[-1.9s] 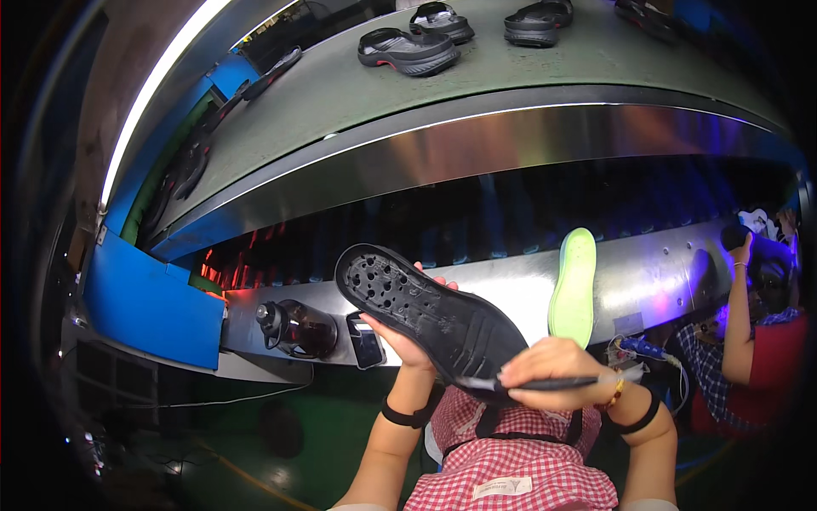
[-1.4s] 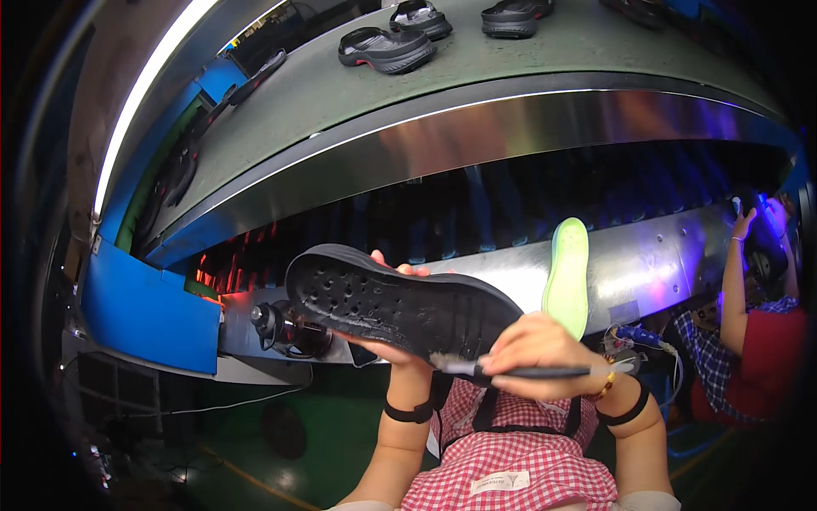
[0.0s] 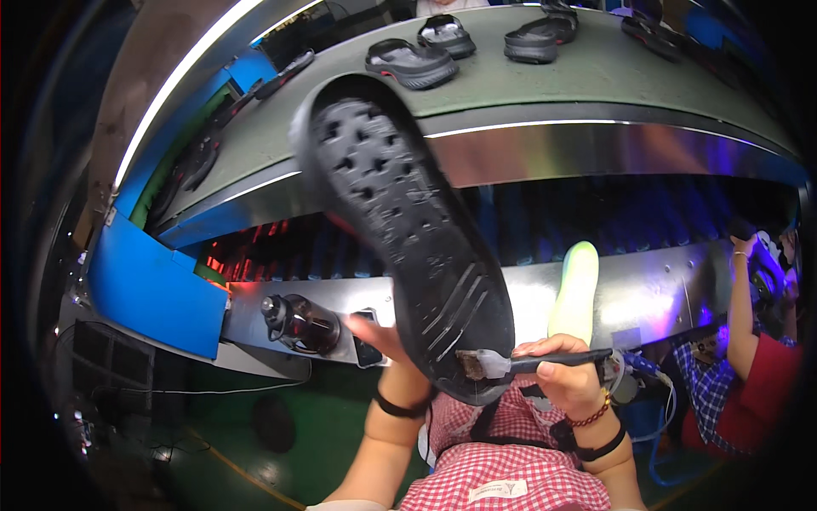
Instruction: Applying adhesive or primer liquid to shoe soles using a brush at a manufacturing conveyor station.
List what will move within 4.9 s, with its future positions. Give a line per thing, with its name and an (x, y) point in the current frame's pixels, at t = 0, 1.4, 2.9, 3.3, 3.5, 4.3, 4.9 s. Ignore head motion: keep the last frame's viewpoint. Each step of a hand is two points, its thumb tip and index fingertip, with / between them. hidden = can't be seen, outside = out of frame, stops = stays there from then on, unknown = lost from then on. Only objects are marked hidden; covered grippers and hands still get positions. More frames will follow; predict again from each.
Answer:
glue brush with black handle: (534, 363) (544, 405) (551, 369) (576, 287) (571, 286) (577, 324) (597, 324)
black shoe sole with red accent: (408, 236) (522, 332) (503, 321) (498, 320) (503, 327) (232, 126) (232, 126)
black shoe sole with red accent: (411, 63) (411, 63) (411, 63) (411, 63) (411, 63) (411, 63) (350, 105)
left hand: (328, 315)/(438, 238) (477, 328)/(511, 331) (451, 326)/(488, 326) (460, 329)/(494, 327) (470, 336)/(502, 335) (313, 129)/(300, 111) (329, 144)/(324, 142)
right hand: (535, 373)/(528, 355) (544, 416)/(522, 410) (558, 376)/(544, 360) (571, 287)/(567, 278) (561, 284)/(561, 272) (587, 330)/(580, 314) (598, 324)/(591, 310)

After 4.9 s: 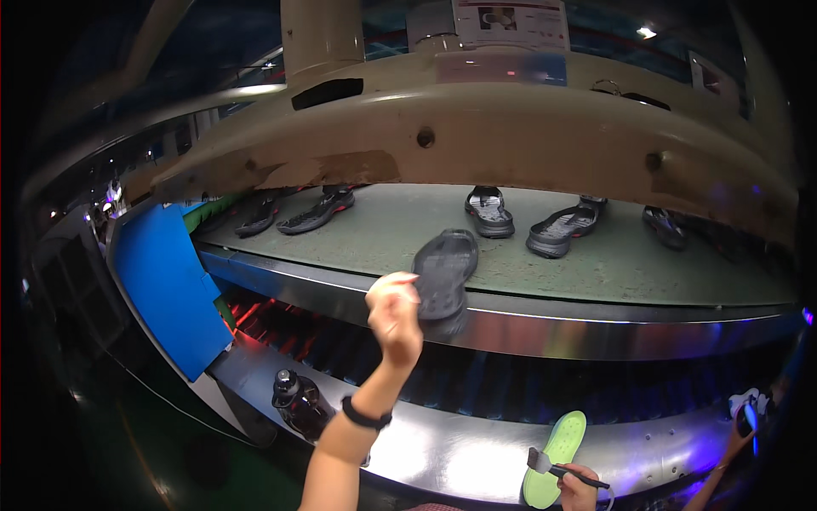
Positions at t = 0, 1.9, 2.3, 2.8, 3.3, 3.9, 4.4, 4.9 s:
glue brush with black handle: (566, 473) (496, 483) (543, 462) (518, 509) (519, 502) (530, 510) (541, 495) (529, 504)
black shoe sole with red accent: (444, 272) (477, 446) (501, 470) (487, 455) (449, 427) (438, 419) (444, 410) (509, 402)
left hand: (415, 290)/(411, 286) (435, 439)/(484, 435) (453, 446)/(509, 445) (437, 439)/(502, 435) (399, 433)/(478, 417) (383, 425)/(462, 402) (383, 418)/(465, 390) (454, 465)/(501, 443)
right hand: (566, 472)/(563, 461) (488, 483)/(489, 473) (524, 478)/(525, 465) (511, 508)/(509, 496) (514, 510)/(513, 498) outside/(524, 505) (537, 508)/(535, 492) outside/(513, 504)

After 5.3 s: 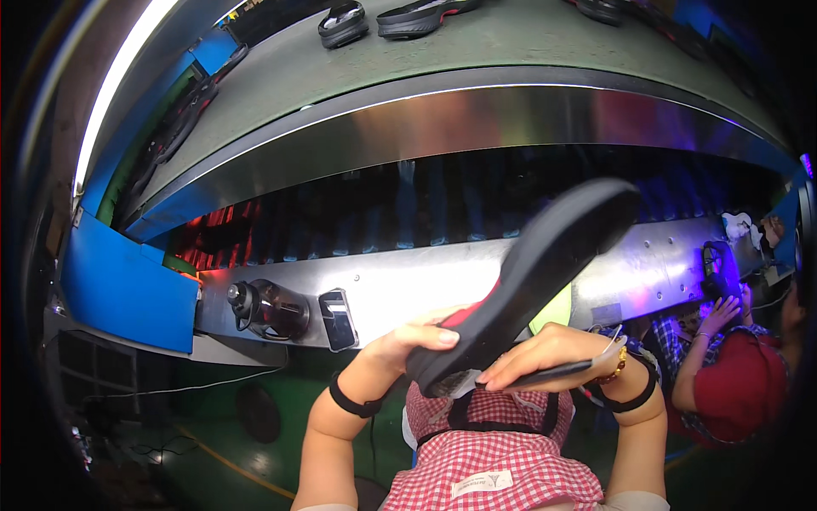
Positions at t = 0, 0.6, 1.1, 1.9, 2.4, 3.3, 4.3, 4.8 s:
glue brush with black handle: (521, 377) (547, 369) (552, 328) (501, 314) (498, 337) (530, 352) (507, 351) (517, 391)
black shoe sole with red accent: (523, 287) (498, 321) (478, 314) (450, 324) (421, 315) (367, 301) (377, 241) (454, 221)
left hand: (449, 343)/(488, 314) (447, 332)/(479, 322) (376, 325)/(414, 321) (377, 294)/(449, 267) (335, 300)/(417, 253) (267, 328)/(344, 231) (336, 355)/(428, 261) (371, 318)/(450, 276)
right hand: (522, 394)/(499, 387) (546, 381)/(526, 378) (550, 357)/(537, 347) (486, 326)/(481, 314) (483, 359)/(475, 342) (519, 386)/(510, 367) (507, 366)/(498, 350) (512, 412)/(494, 399)

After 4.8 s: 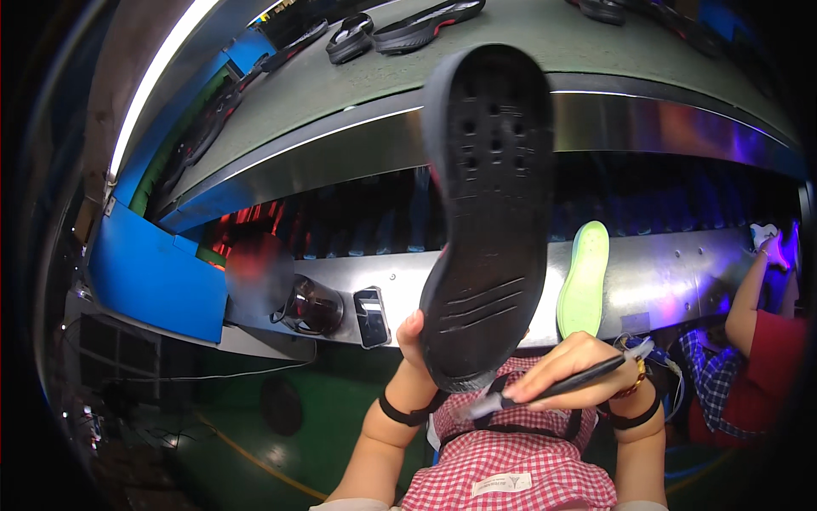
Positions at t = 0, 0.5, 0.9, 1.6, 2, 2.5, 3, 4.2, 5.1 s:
glue brush with black handle: (543, 387) (535, 391) (568, 392) (592, 357) (614, 345) (535, 355) (582, 256) (595, 301) (591, 303)
black shoe sole with red accent: (489, 220) (539, 285) (532, 318) (518, 328) (507, 326) (516, 288) (509, 308) (255, 100) (255, 100)
left hand: (406, 310)/(484, 273) (472, 303)/(514, 301) (494, 315)/(523, 324) (475, 332)/(498, 345) (451, 340)/(477, 343) (454, 312)/(495, 310) (465, 322)/(504, 324) (289, 56)/(296, 67) (417, 55)/(405, 46)
right hand: (536, 408)/(519, 394) (538, 407)/(521, 397) (567, 395)/(538, 393) (595, 368)/(569, 366) (609, 352)/(590, 345) (539, 366)/(525, 353) (567, 265)/(567, 250) (625, 284)/(597, 294) (612, 294)/(589, 293)

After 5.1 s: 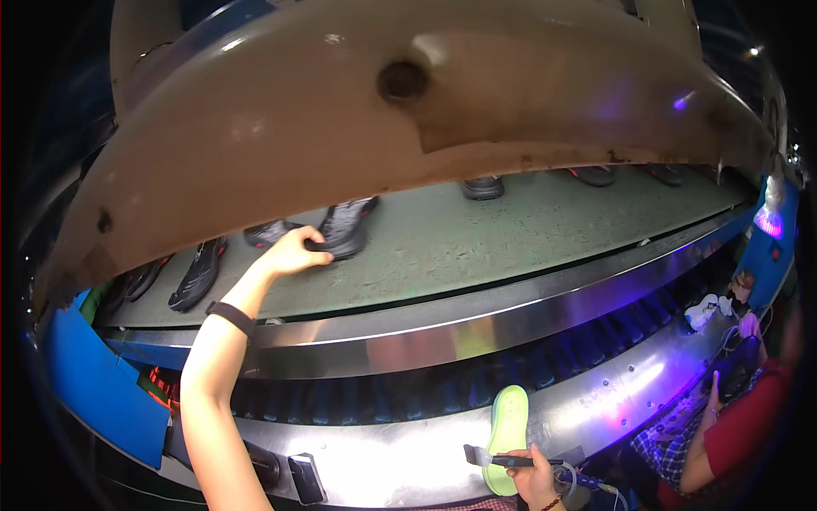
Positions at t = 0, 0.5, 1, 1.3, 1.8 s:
glue brush with black handle: (511, 460) (526, 458) (544, 450) (492, 465) (445, 442)
black shoe sole with red accent: (271, 234) (356, 245) (330, 416) (404, 471) (424, 472)
black shoe sole with red accent: (345, 226) (425, 225) stops
left hand: (331, 260)/(323, 245) (345, 281)/(332, 279) (299, 470)/(354, 431) (385, 496)/(421, 469) (360, 472)/(425, 453)
right hand: (530, 449)/(507, 452) (523, 462)/(515, 451) (540, 455)/(538, 441) (492, 470)/(486, 458) (439, 448)/(433, 436)

